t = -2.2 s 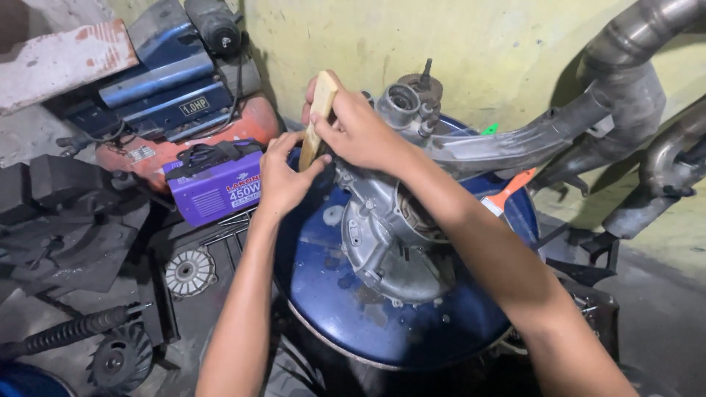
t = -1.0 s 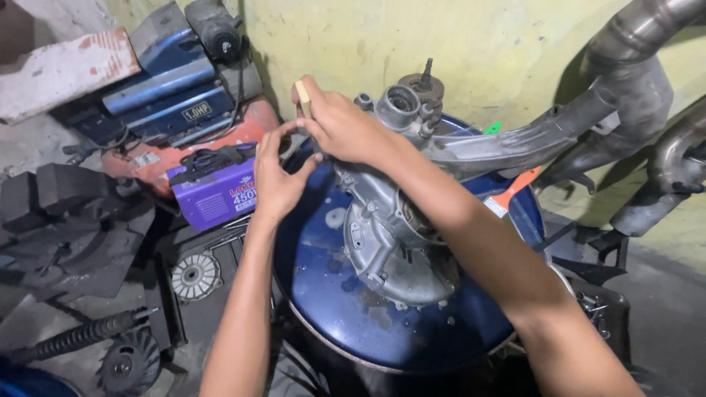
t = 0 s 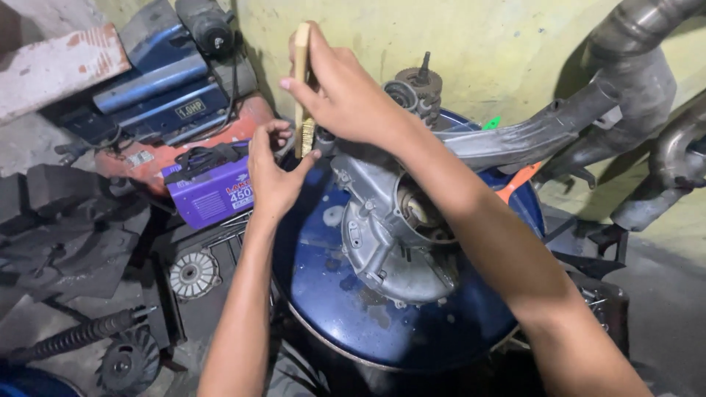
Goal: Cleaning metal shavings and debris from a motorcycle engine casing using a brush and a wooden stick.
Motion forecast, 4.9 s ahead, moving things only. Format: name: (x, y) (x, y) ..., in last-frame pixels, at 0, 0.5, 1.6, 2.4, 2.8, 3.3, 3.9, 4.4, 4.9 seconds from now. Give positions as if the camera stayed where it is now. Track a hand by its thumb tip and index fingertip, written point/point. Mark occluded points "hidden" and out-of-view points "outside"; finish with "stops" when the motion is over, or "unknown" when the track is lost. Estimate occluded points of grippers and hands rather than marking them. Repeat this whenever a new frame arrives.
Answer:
wooden-handled wire brush: (302, 93) (303, 123) (309, 130) (326, 132) (332, 126) (353, 90) (350, 123) (366, 92) (348, 115)
left hand: (316, 150)/(288, 128) (308, 163)/(293, 129) (285, 158)/(290, 132) (299, 151)/(297, 137) (313, 150)/(314, 126) (314, 147)/(318, 126) (317, 144)/(319, 123) (312, 152)/(318, 121) (294, 172)/(317, 122)
right hand: (280, 79)/(292, 65) (287, 133)/(293, 113) (302, 117)/(298, 132) (324, 121)/(320, 89) (328, 110)/(335, 93) (356, 72)/(352, 26) (352, 107)/(362, 83) (372, 71)/(374, 50) (351, 100)/(358, 82)

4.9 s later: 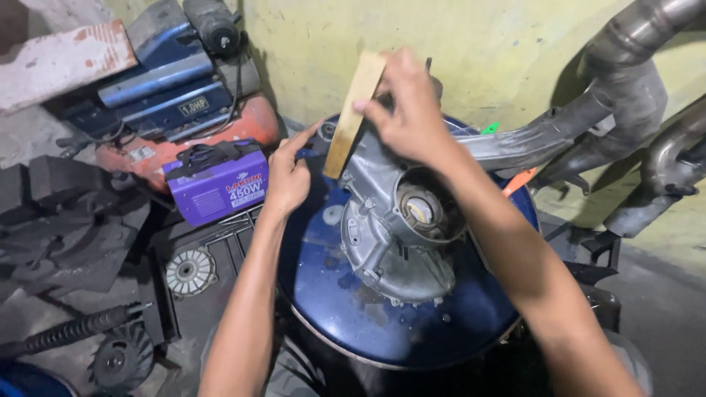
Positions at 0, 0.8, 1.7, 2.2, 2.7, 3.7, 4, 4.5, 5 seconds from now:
wooden-handled wire brush: (353, 115) (352, 136) (343, 126) (339, 150) (339, 154) (345, 173) (356, 170) (365, 148) (381, 137)
left hand: (298, 170)/(322, 121) (299, 168)/(321, 123) (302, 169)/(322, 121) (302, 168)/(320, 123) (307, 166)/(320, 124) (324, 152)/(319, 124) stops
right hand: (357, 100)/(364, 83) (352, 126)/(366, 101) (344, 120)/(361, 96) (336, 149)/(352, 122) (334, 154)/(346, 137) (343, 175)/(343, 150) (354, 167)/(361, 142) (358, 142)/(364, 112) (393, 122)/(402, 101)

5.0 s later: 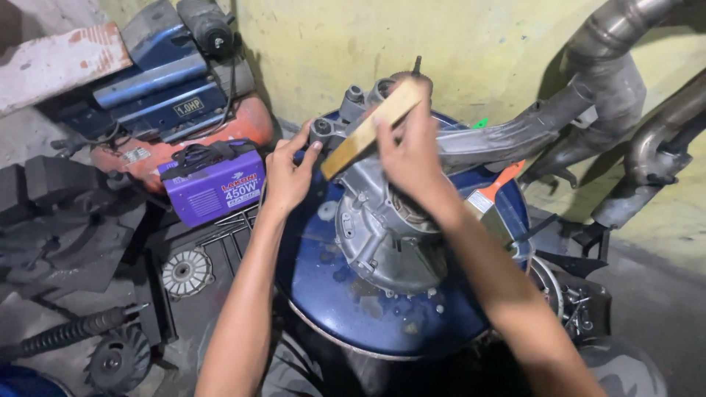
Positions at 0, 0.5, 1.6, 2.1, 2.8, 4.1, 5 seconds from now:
wooden-handled wire brush: (371, 129) (347, 147) (352, 171) (365, 162) (343, 174) (346, 178) (355, 195)
right hand: (382, 115)/(390, 94) (341, 140)/(352, 118) (350, 170)/(356, 148) (363, 157)/(372, 138) (339, 171)/(345, 154) (338, 178)/(350, 160) (348, 193)/(362, 168)

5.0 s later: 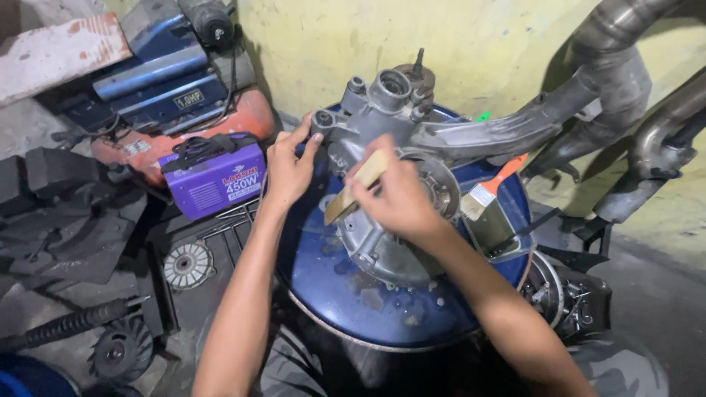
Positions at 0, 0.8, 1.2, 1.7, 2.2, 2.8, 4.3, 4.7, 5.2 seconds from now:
wooden-handled wire brush: (356, 186) (409, 141) (382, 155) (385, 132) (382, 163) (391, 176) (378, 231) (362, 220) (383, 244)
right hand: (350, 184)/(364, 159) (424, 124)/(435, 107) (381, 152)/(380, 132) (388, 124)/(388, 107) (387, 150)/(389, 136) (394, 176)/(401, 161) (397, 264)/(390, 233) (377, 258)/(370, 226) (406, 283)/(391, 249)

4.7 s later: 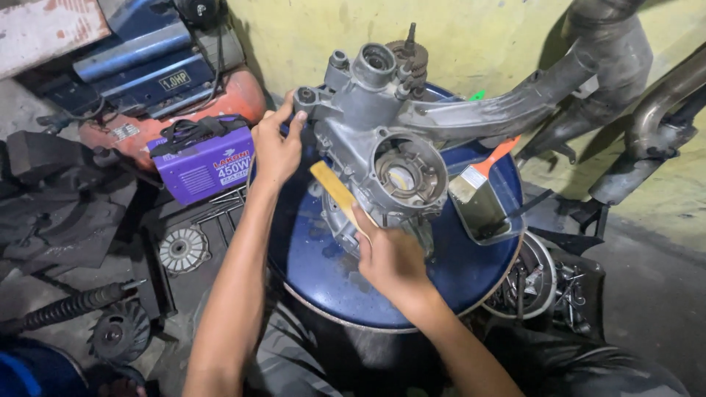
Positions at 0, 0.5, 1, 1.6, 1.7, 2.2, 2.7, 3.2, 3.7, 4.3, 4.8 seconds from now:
wooden-handled wire brush: (345, 202) (367, 226) (354, 209) (349, 205) (357, 235) (352, 226) (354, 220) (332, 230) (338, 223) (341, 219) (347, 221)
right hand: (360, 240)/(354, 208) (388, 265)/(374, 231) (371, 249)/(359, 215) (369, 229)/(353, 204) (384, 255)/(361, 241) (378, 246)/(360, 232) (373, 218)/(382, 206) (346, 215)/(353, 221) (337, 215)/(364, 216) (369, 218)/(369, 223) (369, 216)/(372, 214)

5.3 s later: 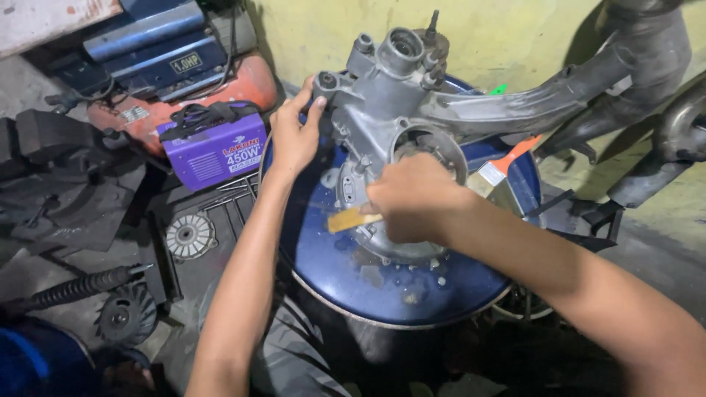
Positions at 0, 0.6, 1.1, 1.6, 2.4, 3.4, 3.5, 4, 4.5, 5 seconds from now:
wooden-handled wire brush: (364, 216) (345, 215) (346, 191) (352, 196) (363, 180) (358, 170) (358, 172) (380, 211) (398, 224) (400, 214)
right hand: (390, 215)/(395, 214) (375, 208)/(375, 220) (372, 199)/(371, 196) (379, 190)/(373, 201) (396, 181)/(402, 182) (381, 189)/(369, 181) (371, 189)/(361, 165) (400, 258)/(391, 216) (419, 266)/(396, 242) (426, 244)/(410, 235)

